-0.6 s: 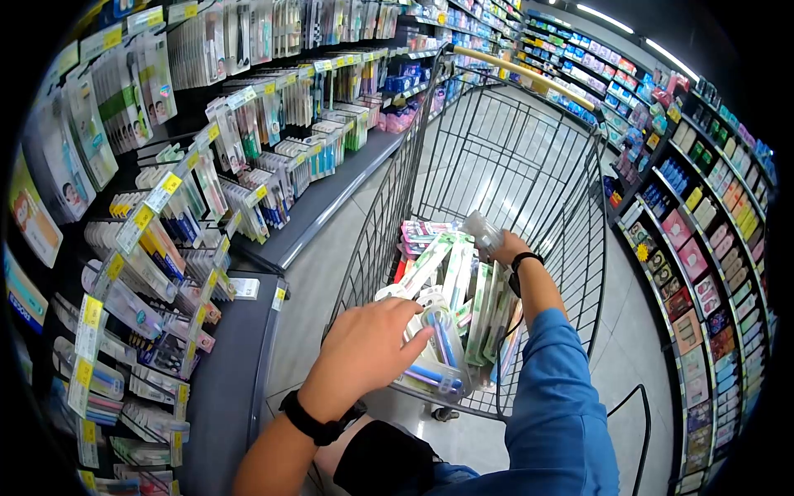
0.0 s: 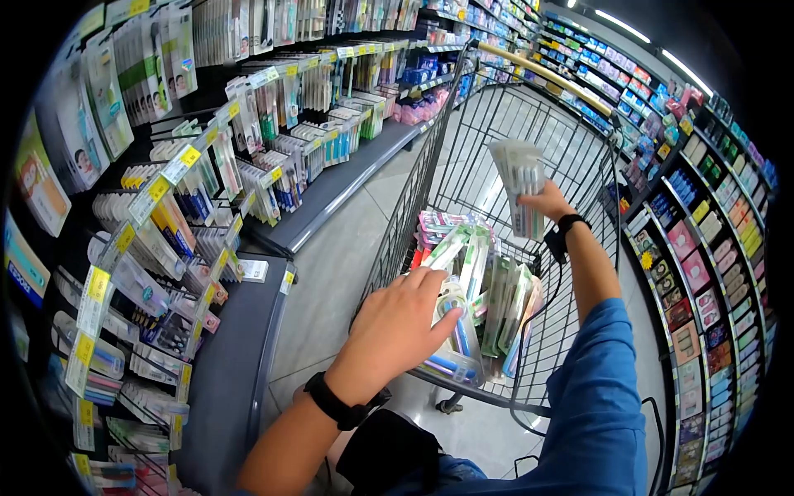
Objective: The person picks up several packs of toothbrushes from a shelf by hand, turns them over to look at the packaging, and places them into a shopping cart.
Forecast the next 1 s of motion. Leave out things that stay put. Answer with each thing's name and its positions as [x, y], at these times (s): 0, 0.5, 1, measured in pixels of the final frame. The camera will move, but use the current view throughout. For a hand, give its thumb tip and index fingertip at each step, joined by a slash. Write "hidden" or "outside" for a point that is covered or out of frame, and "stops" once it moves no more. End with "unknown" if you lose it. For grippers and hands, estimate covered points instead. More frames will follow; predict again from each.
bunch of white-backed toothbrush packs: [522, 188] [507, 257] [482, 287]
left hand: [455, 311]/[441, 276] [463, 306]/[406, 207] [466, 310]/[469, 250]
right hand: [521, 201]/[521, 185] [506, 247]/[501, 208] [505, 279]/[502, 251]

